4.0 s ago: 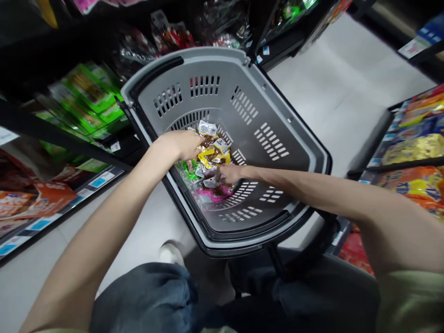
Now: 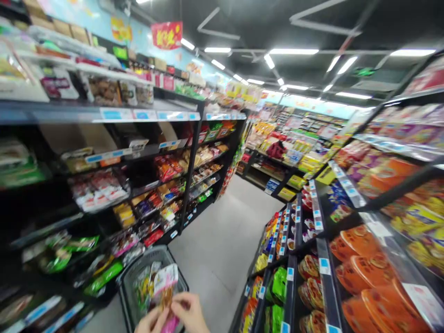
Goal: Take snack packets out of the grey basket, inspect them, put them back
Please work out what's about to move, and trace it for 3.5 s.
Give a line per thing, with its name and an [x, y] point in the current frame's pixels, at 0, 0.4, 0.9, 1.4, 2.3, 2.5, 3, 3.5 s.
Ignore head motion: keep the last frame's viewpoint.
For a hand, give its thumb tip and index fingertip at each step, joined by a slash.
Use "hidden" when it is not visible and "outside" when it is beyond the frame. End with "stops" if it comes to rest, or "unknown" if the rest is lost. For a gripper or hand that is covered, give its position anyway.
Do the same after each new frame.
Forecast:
pink and white snack packet: [166, 294] [157, 289] [135, 286] [129, 289] [114, 300] [113, 298] [118, 291] [127, 267]
left hand: [172, 305]/[174, 310] [153, 302]/[149, 302] [122, 310]/[121, 303] [113, 317]/[106, 314] [108, 311]/[115, 304] [108, 309]/[114, 303] [101, 302]/[119, 289] [121, 285]/[122, 280]
right hand: [171, 302]/[171, 302] [166, 292]/[164, 289] [148, 291]/[143, 292] [140, 297]/[134, 296] outside outside [124, 320]/[113, 313] [128, 278]/[137, 275]

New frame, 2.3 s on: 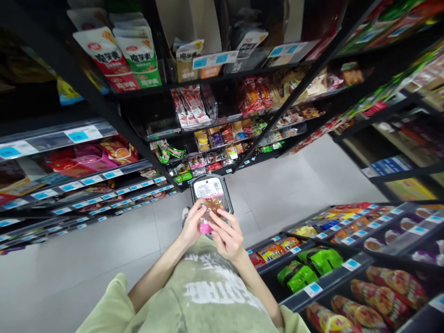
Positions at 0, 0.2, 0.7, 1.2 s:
pink and white snack packet: [210, 202] [209, 200] [212, 197] [211, 182]
left hand: [207, 207]/[209, 204] [207, 205]/[208, 203] [202, 199]/[210, 195] [208, 192]/[207, 188]
right hand: [214, 232]/[208, 222] [214, 230]/[207, 220] [214, 216]/[211, 210] [213, 190]/[217, 190]

